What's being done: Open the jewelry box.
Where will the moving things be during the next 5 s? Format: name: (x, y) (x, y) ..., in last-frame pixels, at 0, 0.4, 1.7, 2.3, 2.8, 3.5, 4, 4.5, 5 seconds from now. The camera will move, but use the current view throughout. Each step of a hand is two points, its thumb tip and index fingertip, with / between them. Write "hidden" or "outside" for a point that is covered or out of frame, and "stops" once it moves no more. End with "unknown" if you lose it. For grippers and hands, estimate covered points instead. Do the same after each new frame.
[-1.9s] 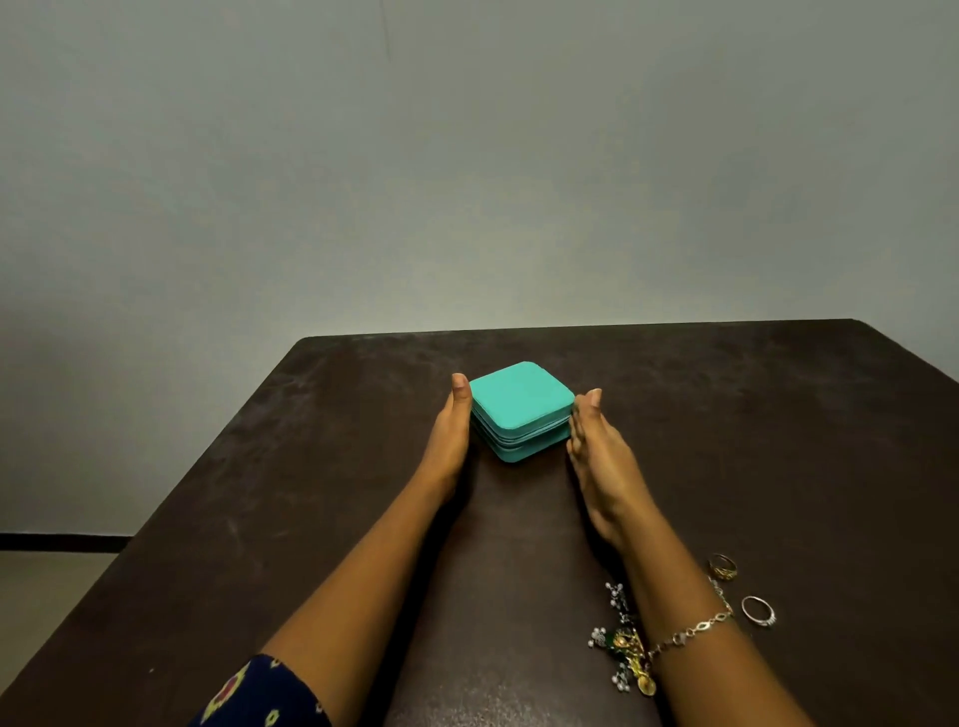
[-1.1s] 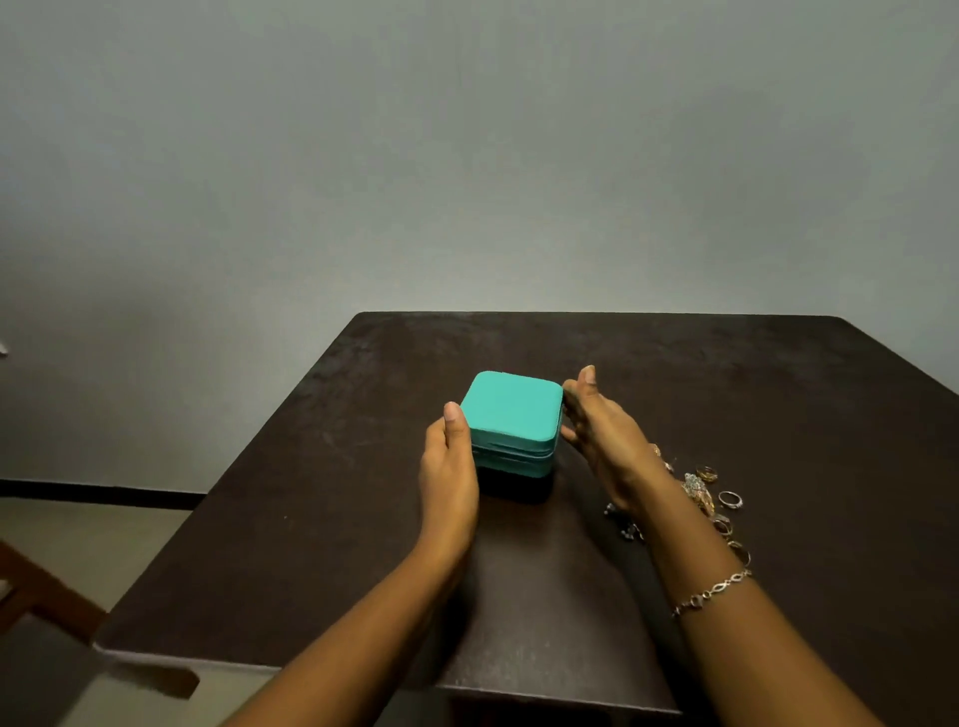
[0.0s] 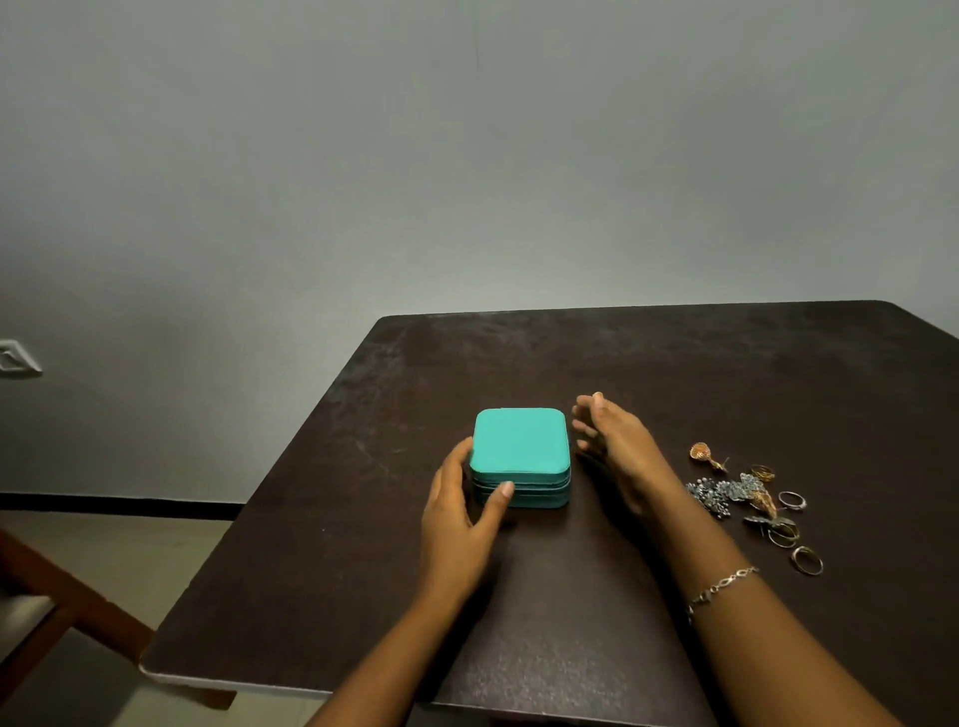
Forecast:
left hand: (505, 483)/(482, 439) (525, 496)/(502, 433) (527, 474)/(500, 438) (524, 473)/(502, 436) (523, 474)/(500, 437) (523, 472)/(500, 437) (521, 472)/(497, 435) (543, 489)/(515, 509) (564, 499)/(532, 521)
right hand: (587, 397)/(565, 399) (563, 442)/(530, 416) (551, 420)/(532, 425) (550, 424)/(535, 424) (567, 417)/(558, 417) (593, 458)/(582, 458) (568, 511)/(560, 501) (551, 395)/(551, 389) (526, 427)/(536, 400)

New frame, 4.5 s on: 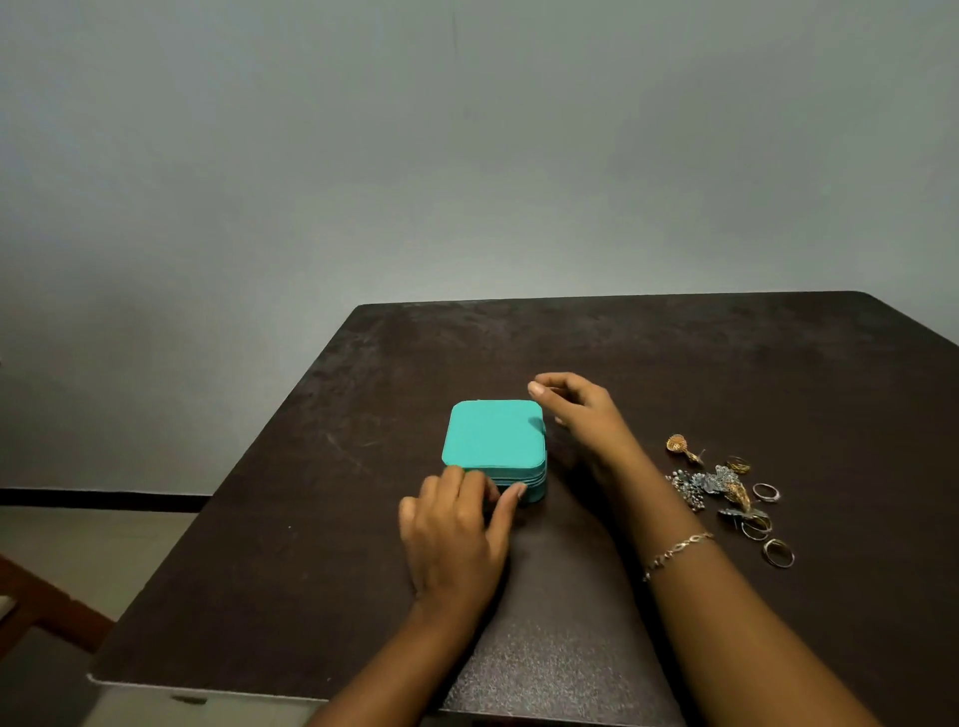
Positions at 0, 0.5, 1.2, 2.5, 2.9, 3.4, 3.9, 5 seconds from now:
left hand: (517, 485)/(489, 505) (540, 494)/(507, 517) (513, 515)/(499, 520) (429, 440)/(420, 450) (438, 413)/(429, 422) (452, 408)/(452, 411) (498, 477)/(449, 407) (500, 497)/(464, 412)
right hand: (528, 387)/(529, 381) (503, 420)/(513, 392) (501, 424)/(511, 396) (504, 428)/(510, 399) (507, 429)/(509, 399) (505, 428)/(508, 399) (521, 454)/(508, 395) (509, 370)/(502, 375)

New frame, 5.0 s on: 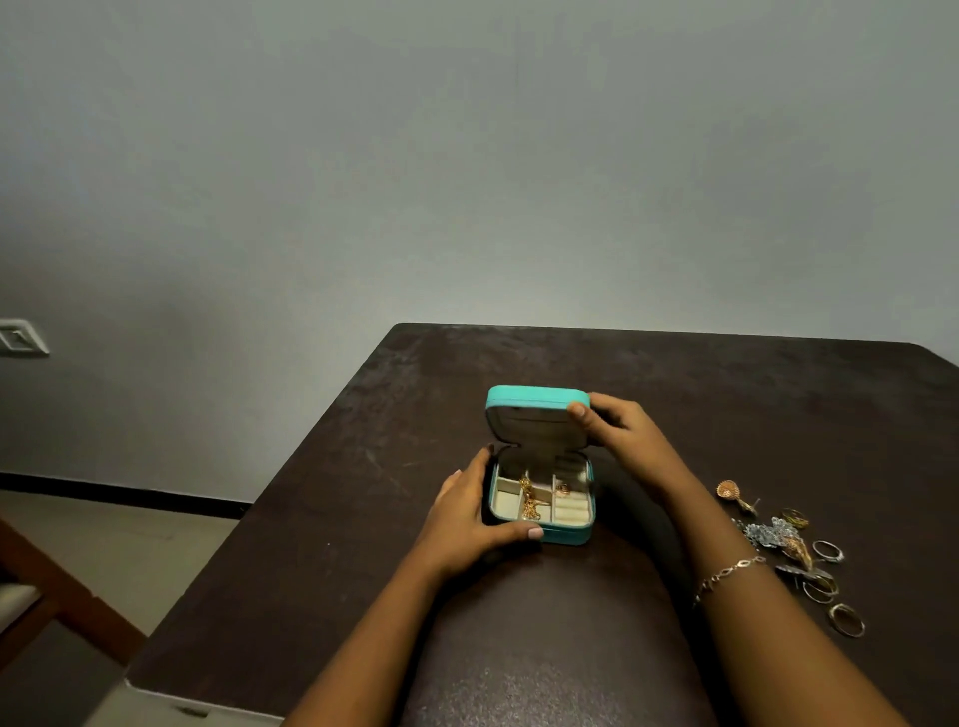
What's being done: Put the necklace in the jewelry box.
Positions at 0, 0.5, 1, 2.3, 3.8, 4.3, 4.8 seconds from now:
thin necklace with ring pendant: (563, 489) (563, 489) (563, 489) (535, 447) (557, 391) (595, 382) (598, 413)
left hand: (548, 531)/(509, 439) (545, 511)/(494, 436) (540, 507)/(516, 434) (486, 440)/(505, 421) (505, 438)/(507, 430) (502, 441)/(507, 436) (484, 426)/(493, 429)
right hand: (565, 401)/(553, 405) (585, 365)/(563, 402) (581, 409)/(586, 390) (542, 423)/(538, 419) (615, 311)/(613, 304) (691, 299)/(688, 291) (714, 356)/(718, 348)

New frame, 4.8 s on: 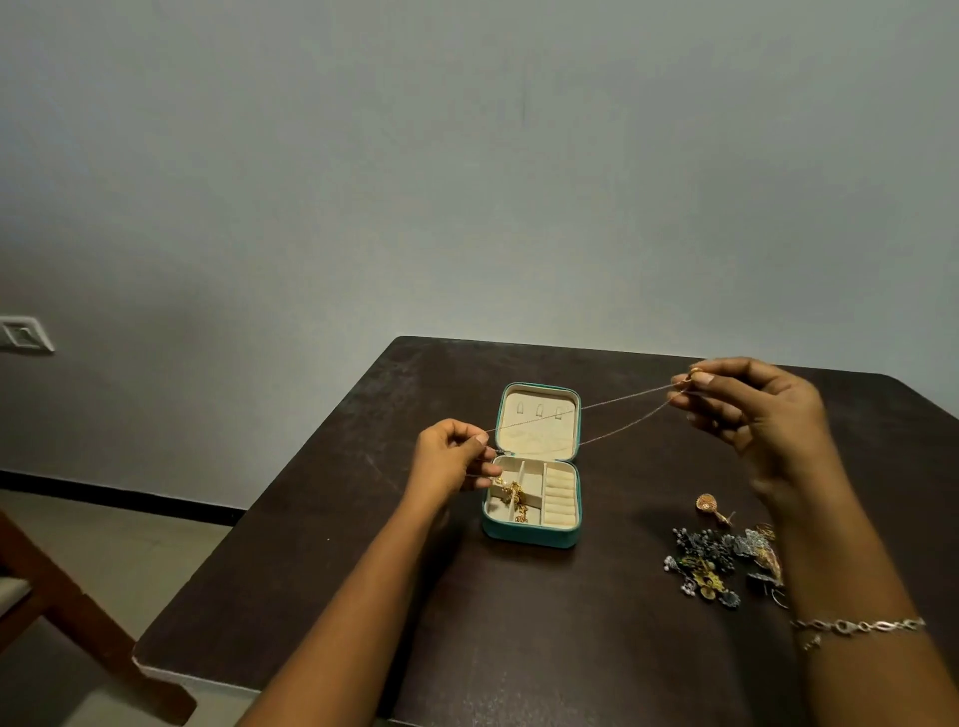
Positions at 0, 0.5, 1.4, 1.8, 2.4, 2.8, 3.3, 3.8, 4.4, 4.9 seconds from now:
thin necklace with ring pendant: (587, 423) (587, 445) (526, 477) (546, 520) (603, 563) (653, 545) (667, 510) (652, 520) (653, 525) (671, 545)
left hand: (481, 434)/(489, 436) (472, 424)/(478, 421) (453, 352)/(453, 352) (479, 367)/(483, 368) (531, 393)/(533, 394) (599, 393)/(599, 392) (632, 408)/(630, 405) (619, 445)/(605, 427) (619, 449)/(597, 426) (484, 430)/(495, 424)
right hand: (693, 374)/(696, 367) (692, 442)/(694, 435) (592, 570)/(591, 551) (592, 628)/(596, 611) (606, 655)/(595, 638) (622, 666)/(611, 635) (623, 623)/(621, 620) (617, 628)/(612, 611) (624, 633)/(624, 644) (632, 617)/(633, 625)

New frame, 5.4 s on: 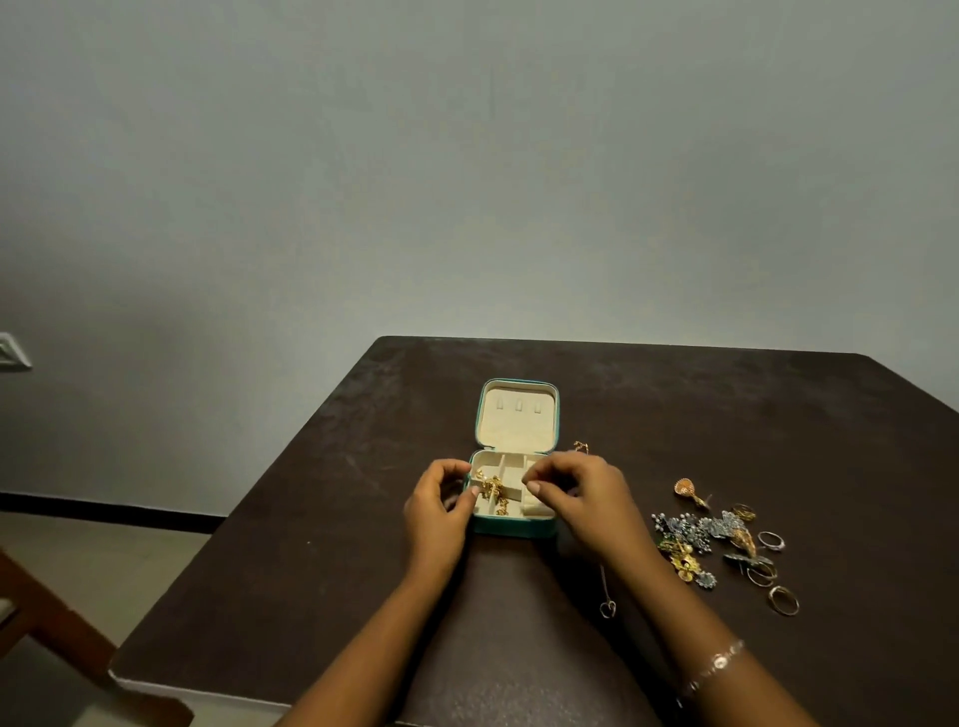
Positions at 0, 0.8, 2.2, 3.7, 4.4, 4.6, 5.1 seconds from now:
beaded gold necklace with pearl pendant: hidden (485, 473) (496, 399) (528, 423) (593, 516) (628, 530) (655, 533)
left hand: (472, 489)/(474, 471) (466, 485)/(471, 467) (483, 421)/(488, 419) (435, 398)/(435, 395) (476, 410)/(482, 408) (524, 408)/(529, 405) (600, 412)/(604, 412)
right hand: (527, 481)/(519, 478) (486, 456)/(484, 458) (529, 334)/(528, 341) (627, 404)/(623, 393) (665, 583)/(679, 586) (673, 637)/(680, 638) (648, 647)/(651, 643)

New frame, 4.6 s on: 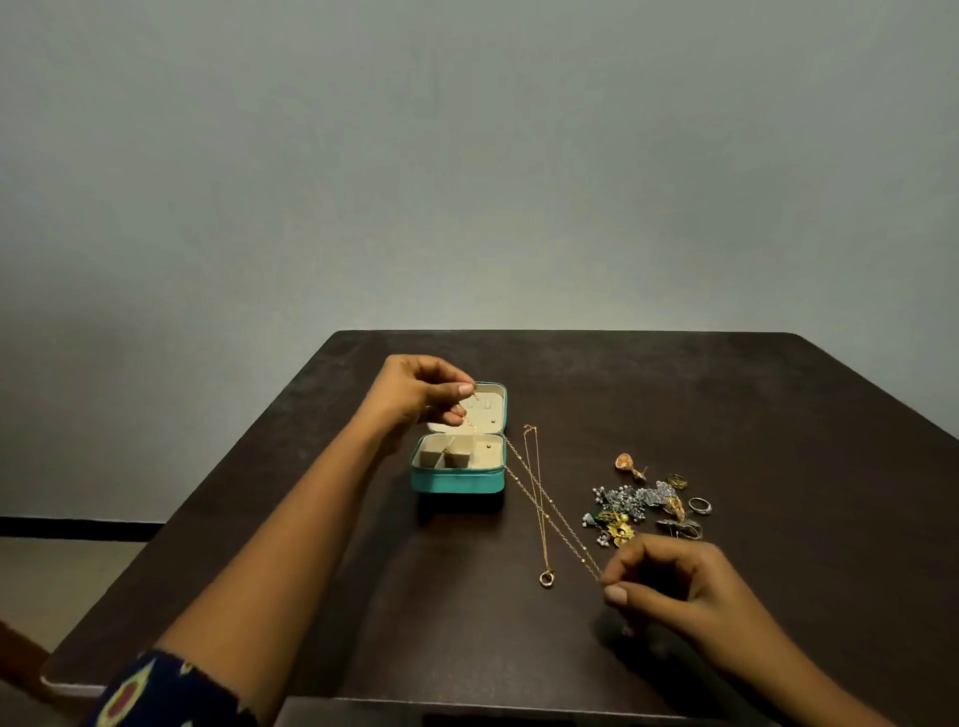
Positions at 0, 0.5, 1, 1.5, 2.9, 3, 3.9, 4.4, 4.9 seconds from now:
beaded gold necklace with pearl pendant: (536, 492) (587, 492) (600, 468) (608, 461) (518, 479) stops
twisted gold chain: (418, 472) (418, 472) (418, 472) (418, 472) (418, 472) (418, 472) (313, 516) (287, 465) (299, 444)
left hand: (467, 392)/(471, 389) (543, 394)/(546, 394) (565, 405)/(562, 402) (567, 425)/(566, 425) (410, 453)/(414, 447) (399, 459)/(404, 453) (334, 483)/(343, 468) (357, 424)/(372, 432) (345, 407)/(351, 407)
right hand: (601, 595)/(605, 594) (583, 609)/(582, 603) (581, 579)/(574, 574) (579, 577)/(564, 566) (481, 477)/(470, 469) (466, 482)/(455, 476) (372, 483)/(372, 487) (365, 428)/(366, 433) (378, 393)/(371, 399)

